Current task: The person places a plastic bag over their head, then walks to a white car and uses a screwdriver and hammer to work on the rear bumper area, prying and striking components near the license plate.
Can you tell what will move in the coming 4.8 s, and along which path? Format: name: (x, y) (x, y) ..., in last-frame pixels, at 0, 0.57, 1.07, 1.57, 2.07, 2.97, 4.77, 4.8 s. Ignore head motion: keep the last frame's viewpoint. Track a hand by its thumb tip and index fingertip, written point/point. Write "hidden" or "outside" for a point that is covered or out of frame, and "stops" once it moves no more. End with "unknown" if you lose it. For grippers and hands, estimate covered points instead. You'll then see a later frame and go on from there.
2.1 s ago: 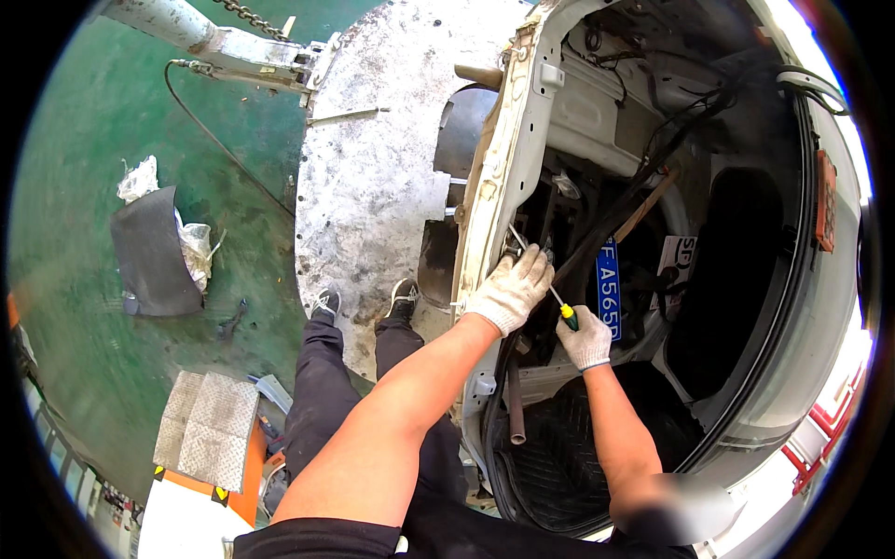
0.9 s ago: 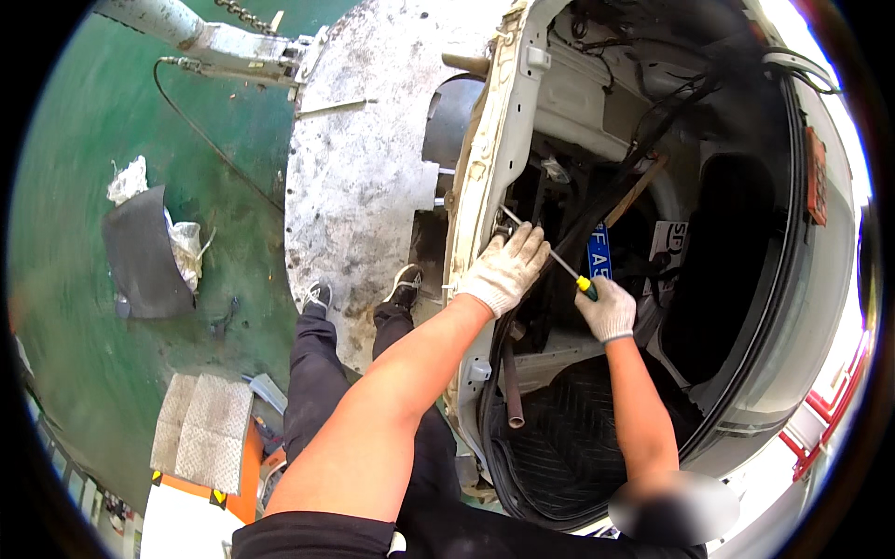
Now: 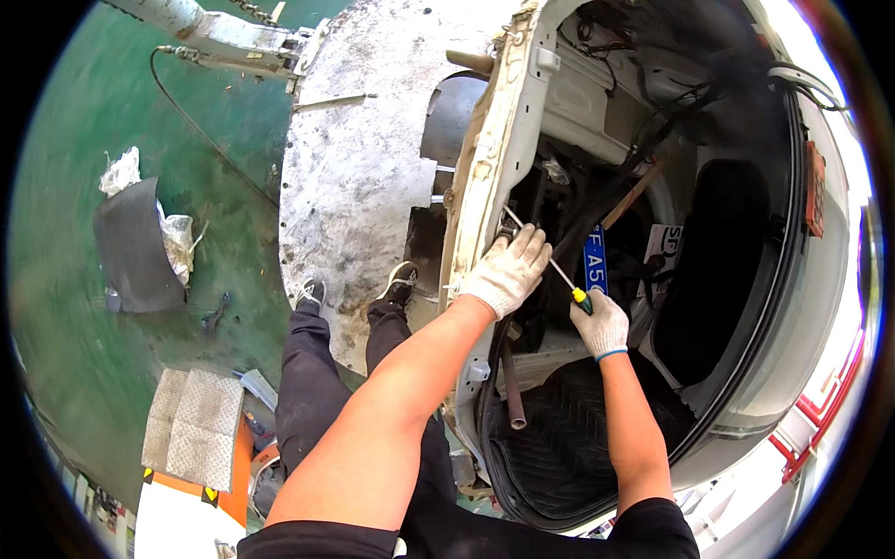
long screwdriver with green and yellow handle: (554, 264) (562, 265) (555, 273) (546, 223) (551, 223) (545, 211) (551, 229) (552, 228)
hammer with metal pipe handle: (510, 377) (510, 377) (510, 377) (510, 377) (510, 377) (491, 378) (637, 225) (639, 225)
left hand: (537, 274)/(546, 242) (541, 277)/(548, 249) (529, 277)/(545, 248) (530, 284)/(540, 253) (573, 281)/(563, 275) (530, 187)/(555, 201) (554, 202)/(574, 220) (554, 203)/(575, 221)
right hand: (575, 304)/(587, 303) (576, 297)/(586, 294) (585, 322)/(595, 319) (587, 238)/(586, 224) (563, 213)/(556, 202) (483, 341)/(495, 328) (650, 246)/(645, 243) (652, 246)/(646, 244)

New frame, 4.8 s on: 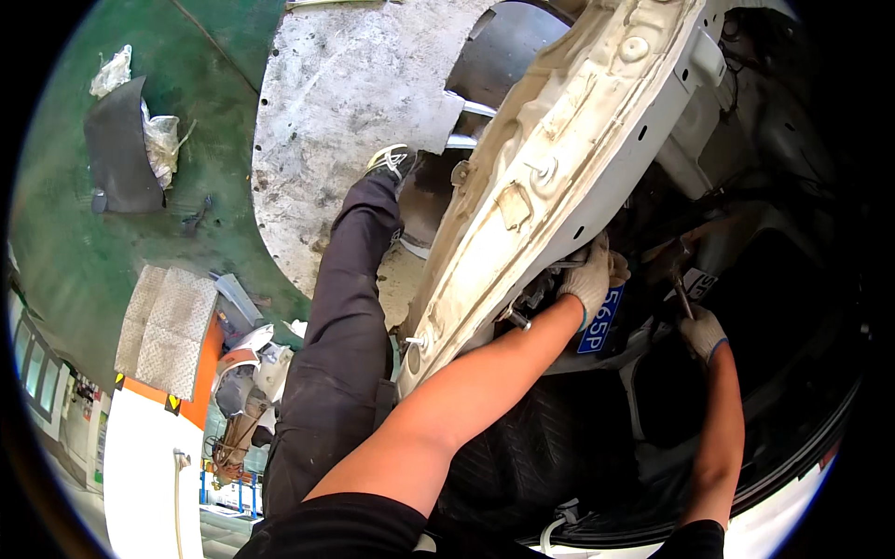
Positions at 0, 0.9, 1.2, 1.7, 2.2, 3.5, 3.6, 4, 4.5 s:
long screwdriver with green and yellow handle: (585, 263) (572, 275) (576, 274) (571, 274) (582, 271) (567, 269) (564, 260) (556, 264) (556, 262)
hammer with metal pipe handle: (687, 307) (660, 315) (674, 327) (671, 361) (646, 349) (657, 356) (656, 348) (621, 356) (607, 350)
left hand: (601, 231)/(616, 266) (590, 243)/(604, 278) (597, 243)/(605, 282) (595, 242)/(606, 282) (602, 240)/(605, 275) (587, 238)/(591, 270) (585, 238)/(590, 267) (606, 247)/(606, 263) (601, 248)/(602, 259)
right hand: (685, 325)/(680, 313) (658, 333)/(654, 321) (662, 341)/(661, 340) (660, 359)/(661, 358) (639, 353)/(637, 353) (650, 366)/(648, 361) (647, 368)/(646, 361) (610, 368)/(611, 366) (593, 353)/(595, 348)

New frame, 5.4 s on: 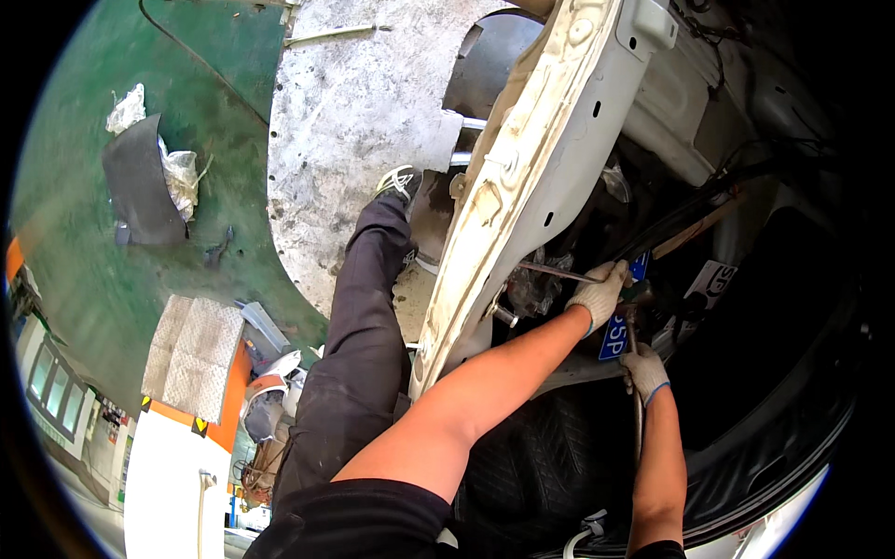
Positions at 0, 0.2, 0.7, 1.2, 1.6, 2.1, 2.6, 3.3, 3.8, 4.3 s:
long screwdriver with green and yellow handle: (579, 277) (578, 276) (585, 277) (597, 271) (603, 271) (604, 270) (599, 267) (574, 283) (577, 299) (580, 298)
hammer with metal pipe handle: (633, 352) (647, 348) (658, 351) (670, 363) (689, 355) (681, 362) (687, 345) (642, 354) (630, 373) (624, 394)
left hand: (623, 262)/(628, 283) (624, 262)/(629, 282) (628, 266)/(633, 282) (640, 248)/(650, 264) (641, 246)/(650, 263) (647, 240)/(656, 257) (634, 238)/(641, 258) (598, 263)/(605, 281) (597, 272)/(599, 287) (598, 272)/(601, 290)
right hand: (625, 356)/(625, 355) (640, 354)/(639, 350) (652, 356)/(649, 347) (664, 356)/(663, 353) (682, 341)/(678, 338) (673, 352)/(671, 346) (678, 346)/(676, 333) (632, 365)/(632, 361) (622, 372)/(623, 371) (614, 394)/(615, 394)

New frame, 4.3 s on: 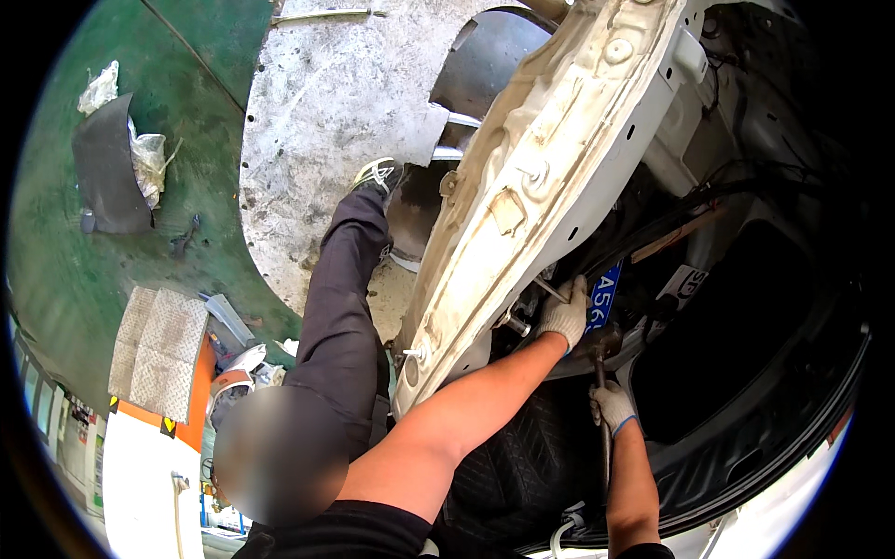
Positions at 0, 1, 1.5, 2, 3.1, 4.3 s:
long screwdriver with green and yellow handle: (564, 299) (554, 295) (570, 297) (583, 318) (584, 329) (603, 399)
hammer with metal pipe handle: (603, 391) (589, 397) (604, 396) (602, 420) (615, 456) (523, 438)
left hand: (583, 275)/(583, 292) (578, 278)/(578, 290) (600, 276)/(607, 292) (623, 302)/(617, 341) (615, 308)/(613, 351) (641, 398)/(629, 423)
right hand: (593, 391)/(593, 391) (579, 395)/(578, 395) (597, 384)/(599, 384) (596, 404)/(594, 401) (609, 440)/(610, 438) (542, 366)/(535, 363)

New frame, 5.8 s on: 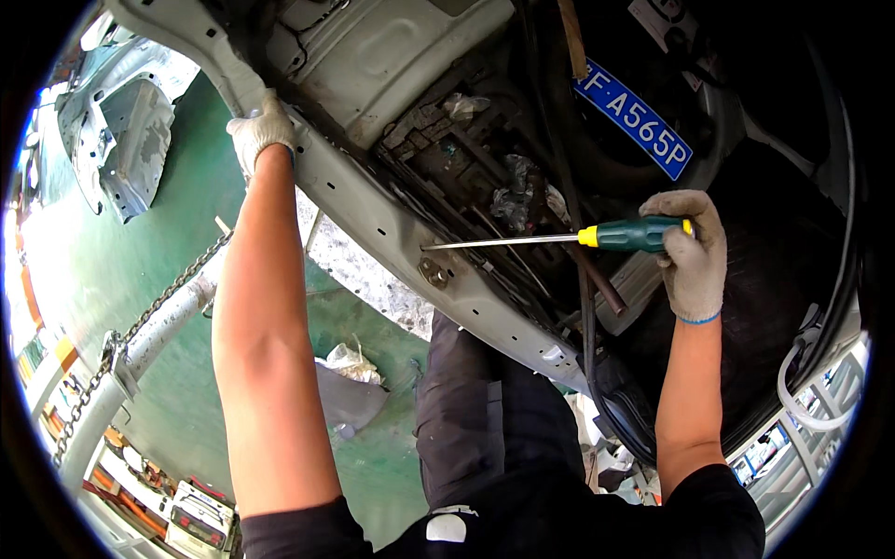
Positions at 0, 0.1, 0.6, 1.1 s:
long screwdriver with green and yellow handle: (562, 238) (564, 223) (556, 203) (504, 180)
left hand: (276, 86)/(241, 126) (276, 88)/(243, 128) (261, 105)/(238, 135) (266, 100)/(244, 129)
right hand: (667, 228)/(665, 206) (669, 215)/(664, 192) (585, 163)/(578, 178) (510, 159)/(496, 153)

